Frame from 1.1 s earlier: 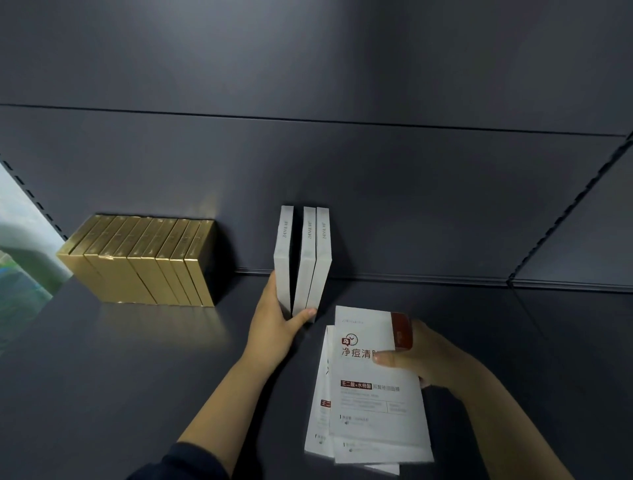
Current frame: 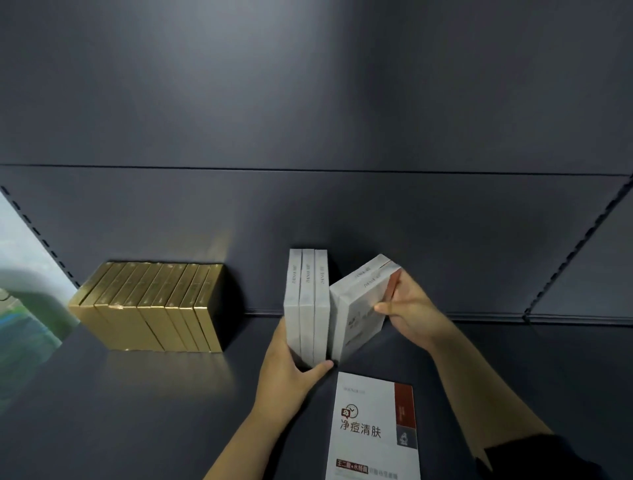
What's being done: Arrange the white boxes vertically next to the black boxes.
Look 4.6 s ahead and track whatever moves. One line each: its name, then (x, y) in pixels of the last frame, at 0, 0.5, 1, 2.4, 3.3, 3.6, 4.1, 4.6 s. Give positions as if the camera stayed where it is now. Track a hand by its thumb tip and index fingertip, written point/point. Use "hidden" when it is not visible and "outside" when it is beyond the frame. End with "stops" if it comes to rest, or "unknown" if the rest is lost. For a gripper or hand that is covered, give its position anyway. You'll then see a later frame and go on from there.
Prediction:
pair of white boxes: (362, 305) (353, 309) (371, 314) (359, 332) stops
white box with red label: (374, 431) (374, 431) (374, 431) (376, 463) (396, 357) (379, 330) (363, 308) (376, 309)
left hand: (334, 365)/(301, 314) (330, 361)/(305, 316) (334, 361)/(301, 308) (352, 449)/(346, 420) (342, 407)/(354, 375) (293, 372)/(265, 326) (313, 365)/(303, 318) (314, 364)/(305, 321)
right hand: (372, 314)/(369, 274) (353, 309)/(353, 292) (339, 376)/(357, 302) (359, 411)/(392, 369) (395, 387)/(414, 325) (368, 374)/(375, 308) (346, 349)/(363, 287) (359, 354)/(373, 297)

